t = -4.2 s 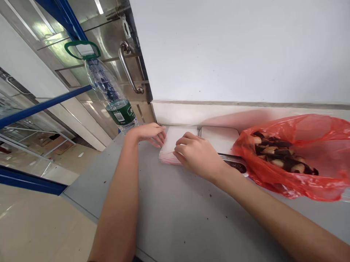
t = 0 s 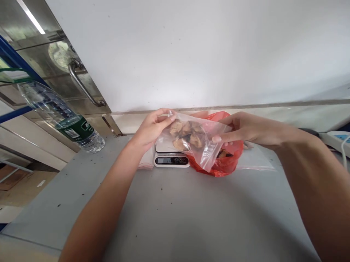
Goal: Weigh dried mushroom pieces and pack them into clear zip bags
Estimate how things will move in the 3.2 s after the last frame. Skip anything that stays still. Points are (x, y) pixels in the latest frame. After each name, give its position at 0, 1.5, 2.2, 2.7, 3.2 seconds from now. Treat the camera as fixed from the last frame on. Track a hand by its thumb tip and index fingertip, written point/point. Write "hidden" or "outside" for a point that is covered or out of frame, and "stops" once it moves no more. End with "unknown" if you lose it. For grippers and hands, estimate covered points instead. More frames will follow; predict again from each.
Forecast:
clear zip bag: (192, 137) (169, 147) (165, 142) (176, 121) (206, 123)
left hand: (178, 117)/(175, 118) (178, 149)/(177, 157) (167, 135)/(167, 143) (162, 110)/(164, 107) (191, 107)/(185, 113)
right hand: (205, 143)/(213, 143) (173, 148)/(188, 148) (183, 135)/(182, 139) (181, 141)/(177, 103) (239, 128)/(240, 132)

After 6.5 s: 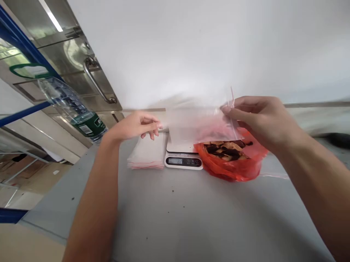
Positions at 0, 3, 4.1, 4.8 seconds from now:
clear zip bag: (200, 120) (144, 149) stops
clear zip bag: hidden (307, 111) (198, 146) (195, 144)
left hand: (166, 129)/(159, 134) (214, 114)/(214, 119) (201, 131)/(194, 135) (192, 140)/(187, 151)
right hand: (211, 109)/(225, 119) (282, 96)/(293, 90) (201, 147)/(220, 147) (200, 147)/(224, 146)

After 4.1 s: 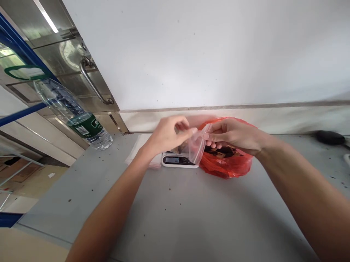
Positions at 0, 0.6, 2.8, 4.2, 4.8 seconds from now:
clear zip bag: (192, 144) (189, 143) (225, 102) (182, 112) (145, 149)
left hand: (196, 131)/(189, 134) (187, 139)/(183, 149) (203, 91)/(208, 87) (156, 110)/(153, 120) (140, 136)/(137, 138)
right hand: (195, 145)/(213, 145) (195, 145)/(217, 144) (235, 136)/(242, 135) (197, 116)/(204, 117) (145, 161)/(149, 162)

